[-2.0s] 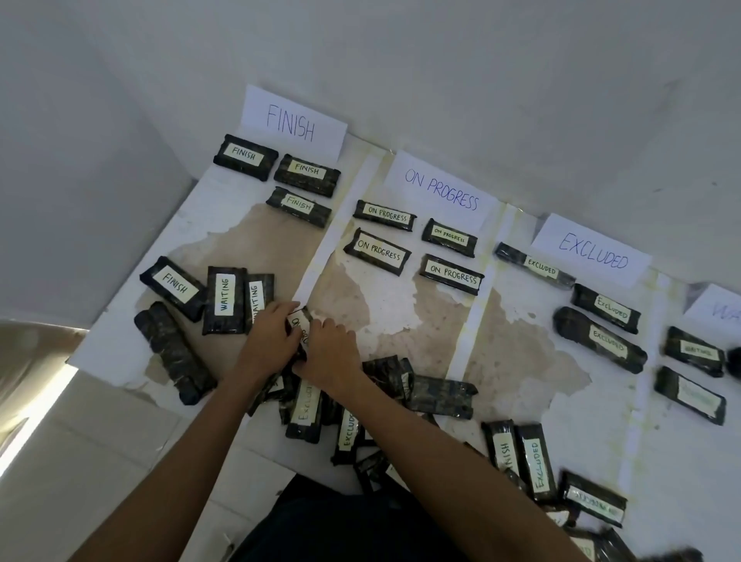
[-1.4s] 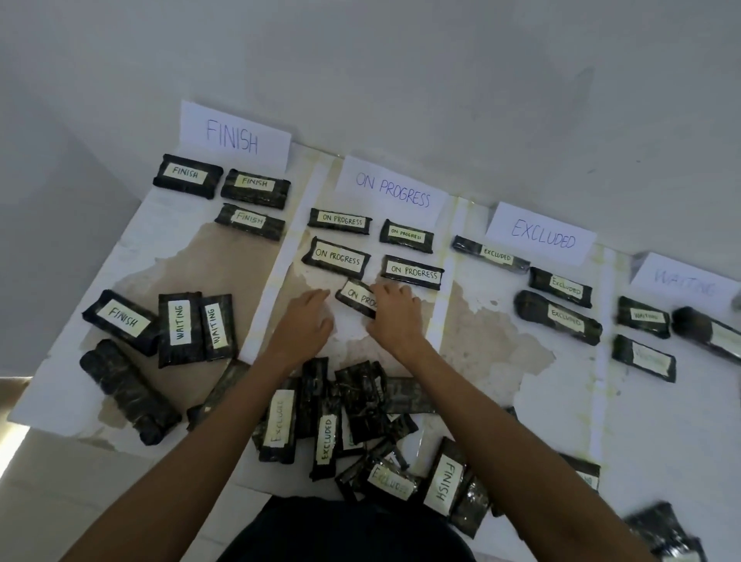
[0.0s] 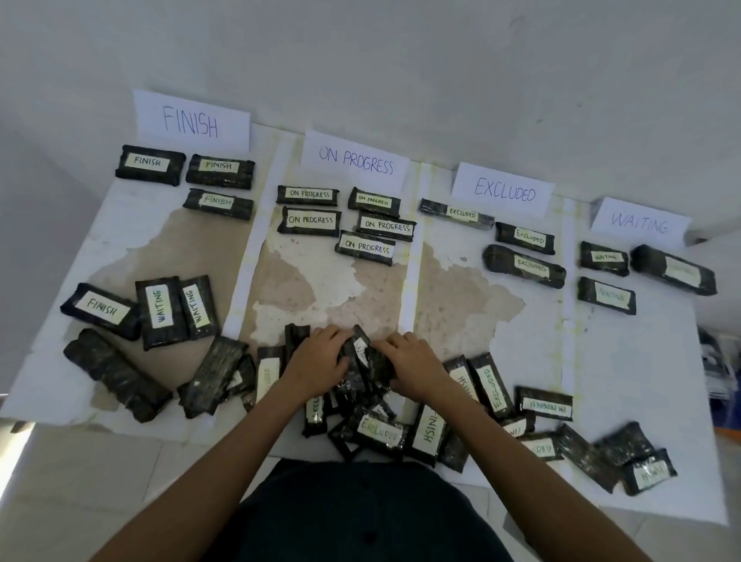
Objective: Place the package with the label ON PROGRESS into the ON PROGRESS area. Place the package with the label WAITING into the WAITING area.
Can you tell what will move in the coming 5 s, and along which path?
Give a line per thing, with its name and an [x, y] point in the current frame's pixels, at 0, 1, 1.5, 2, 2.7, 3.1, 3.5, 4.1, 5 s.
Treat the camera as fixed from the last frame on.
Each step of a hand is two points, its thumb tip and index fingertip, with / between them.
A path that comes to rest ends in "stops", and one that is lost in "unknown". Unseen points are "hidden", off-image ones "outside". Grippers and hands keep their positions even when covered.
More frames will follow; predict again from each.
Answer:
black package labeled ON PROGRESS in green: [373, 362] [441, 338] [362, 304] [294, 252] [304, 238] stops
small black package labeled WAITING: hidden hidden hidden [301, 351] [301, 351] [305, 355] [325, 330] [405, 352] [633, 352]
left hand: [345, 355]/[351, 328] [409, 348]/[419, 342] [344, 307]/[349, 307] [274, 265]/[273, 254] [275, 302]/[276, 285] [280, 344]/[282, 325] [302, 348]/[302, 329] [381, 336]/[402, 336] [590, 358]/[594, 335]
right hand: [391, 380]/[373, 340] [451, 332]/[462, 310] [351, 332]/[364, 282] [300, 265]/[293, 237] [285, 314]/[304, 297] [298, 329]/[309, 329] [341, 322]/[342, 310] [421, 364]/[409, 334] [644, 377]/[642, 345]

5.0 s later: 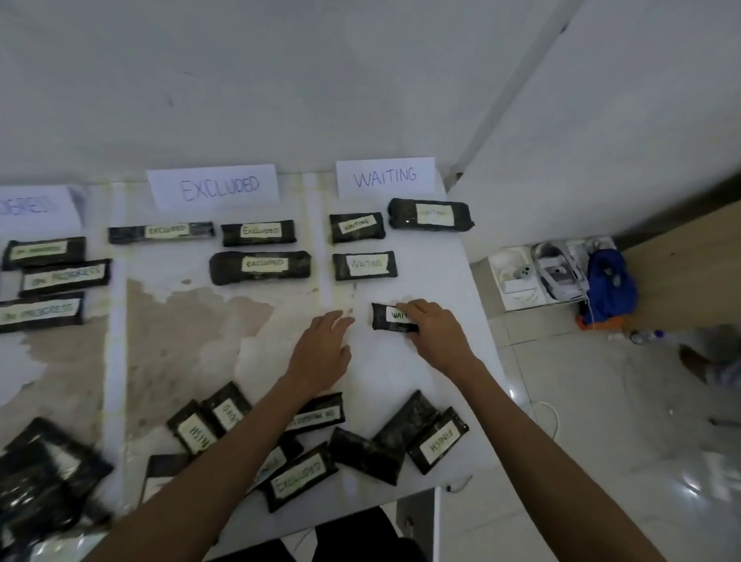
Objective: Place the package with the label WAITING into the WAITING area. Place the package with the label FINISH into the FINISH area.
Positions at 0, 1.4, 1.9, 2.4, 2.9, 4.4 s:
small black package labeled WAITING: [399, 316] [433, 260] stops
small black package labeled FINISH: [439, 440] [437, 440] [447, 429] [381, 412] [261, 395] outside
left hand: [344, 344]/[348, 316] [378, 460]/[394, 433] [392, 456]/[400, 423] [386, 445]/[365, 396] [242, 421]/[242, 371] outside
right hand: [412, 340]/[400, 308] [460, 440]/[436, 404] [457, 444]/[461, 434] [374, 423]/[376, 425] [275, 411]/[294, 359] outside

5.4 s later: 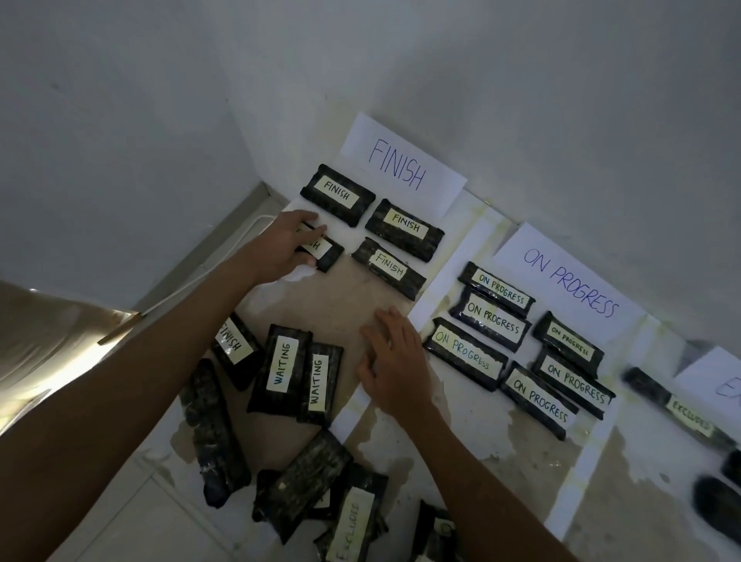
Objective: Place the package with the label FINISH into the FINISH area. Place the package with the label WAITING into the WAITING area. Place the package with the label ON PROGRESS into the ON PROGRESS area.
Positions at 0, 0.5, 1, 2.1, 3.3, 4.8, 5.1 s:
narrow black package labeled WAITING: [321, 382] [321, 382] [327, 388] outside outside outside outside
black package labeled ON PROGRESS: outside outside outside outside outside outside [565, 514]
left hand: [305, 266]/[311, 235] [307, 267]/[316, 246] [290, 386]/[298, 357] [589, 553]/[584, 502] outside outside [539, 532]/[563, 489]
right hand: [366, 353]/[366, 327] [366, 351]/[367, 327] [324, 384]/[334, 350] outside/[613, 548] outside outside outside

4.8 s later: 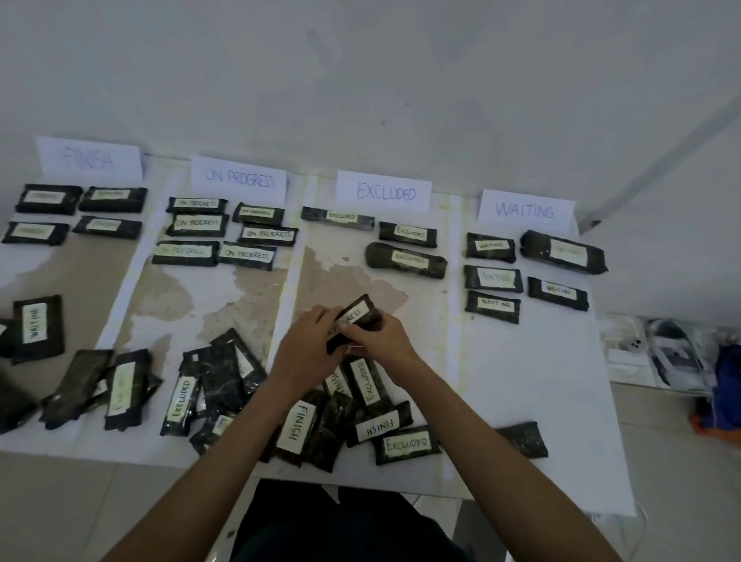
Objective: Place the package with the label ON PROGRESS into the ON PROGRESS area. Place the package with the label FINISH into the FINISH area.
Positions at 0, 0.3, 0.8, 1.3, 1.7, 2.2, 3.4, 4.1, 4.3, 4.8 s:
black package labeled ON PROGRESS: [351, 320] [262, 302] [257, 275] stops
wide black package labeled FINISH: [220, 377] [220, 377] [220, 377] [217, 364] [222, 356] [240, 337] [108, 280] [114, 253] [108, 249] [105, 249]
left hand: [345, 345]/[344, 308] [250, 321]/[257, 289] [231, 282]/[250, 258] [209, 322]/[220, 302] [192, 337]/[203, 319] [209, 345]/[217, 318] [70, 293]/[87, 262] [86, 261]/[93, 242] [68, 265]/[82, 246] [65, 344]/[26, 331]
right hand: [339, 324]/[349, 318] [299, 305]/[322, 298] [278, 317]/[294, 310] [196, 394]/[228, 350] [211, 372]/[230, 349] [238, 337]/[236, 327] [146, 305]/[156, 298] [140, 306]/[142, 292] [145, 307]/[140, 291] [144, 310]/[138, 291]

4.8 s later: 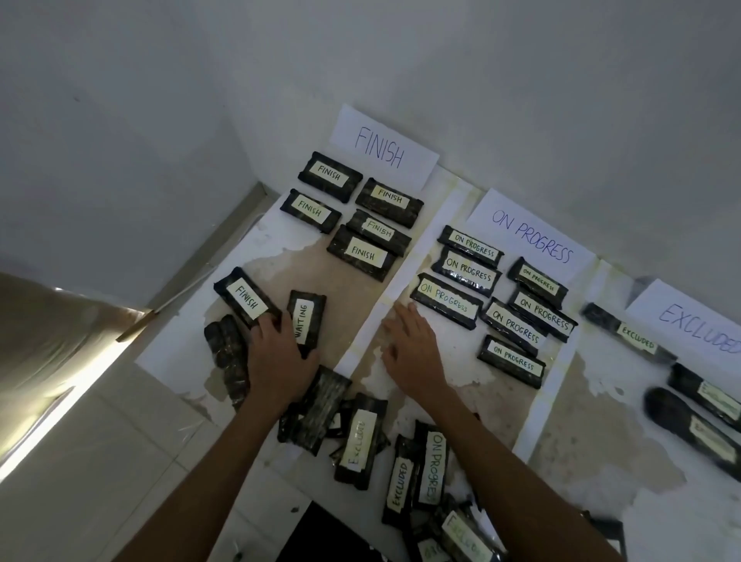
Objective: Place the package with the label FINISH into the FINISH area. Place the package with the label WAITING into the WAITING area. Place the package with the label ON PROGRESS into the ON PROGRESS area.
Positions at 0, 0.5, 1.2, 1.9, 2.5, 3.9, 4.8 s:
wide black package labeled WAITING: [302, 322] [319, 325] [485, 408] outside outside outside outside
left hand: [314, 354]/[283, 321] [318, 354]/[307, 297] [474, 416]/[486, 366] outside/[702, 546] outside outside [676, 557]/[678, 536]
right hand: [388, 347]/[386, 320] [391, 347]/[389, 317] [490, 442]/[493, 394] outside outside outside outside

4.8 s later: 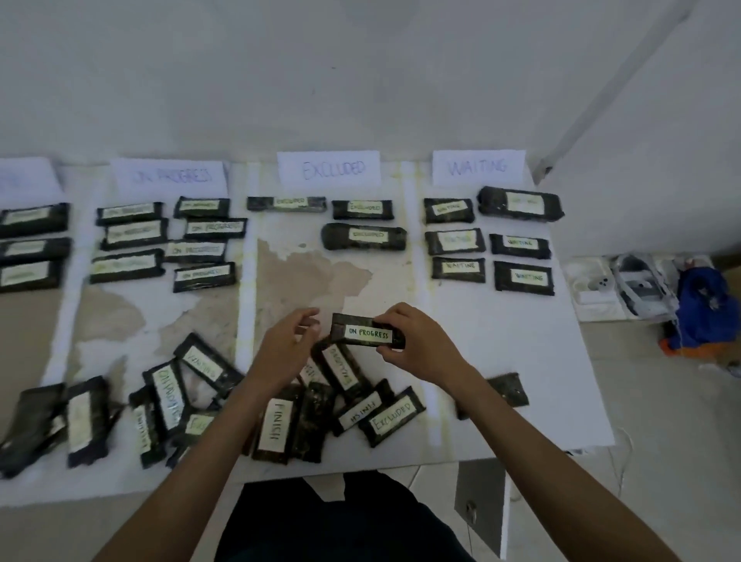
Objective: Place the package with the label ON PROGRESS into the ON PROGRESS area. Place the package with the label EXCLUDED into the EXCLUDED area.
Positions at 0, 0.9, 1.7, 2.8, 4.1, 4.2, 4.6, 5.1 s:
slim black package labeled ON PROGRESS: [367, 333] [121, 308] [115, 292] stops
black package labeled EXCLUDED in pale green: [86, 421] [86, 421] [71, 426] [230, 291] [278, 232] stops
black package labeled EXCLUDED: [340, 367] [340, 367] [340, 367] [340, 367] [340, 367] [332, 364] [327, 325] [345, 296]
left hand: [315, 322]/[321, 309] [86, 353]/[73, 326] [62, 389]/[57, 379] [222, 303]/[235, 275] [288, 348]/[297, 329] [288, 358]/[296, 336] [306, 344]/[301, 314] [333, 316]/[335, 282]
right hand: [379, 347]/[375, 319] [139, 316]/[131, 300] [111, 352]/[105, 334] [285, 316]/[286, 297] [325, 353]/[333, 317] [324, 368]/[332, 321] [332, 312]/[344, 297] [377, 282]/[378, 281]

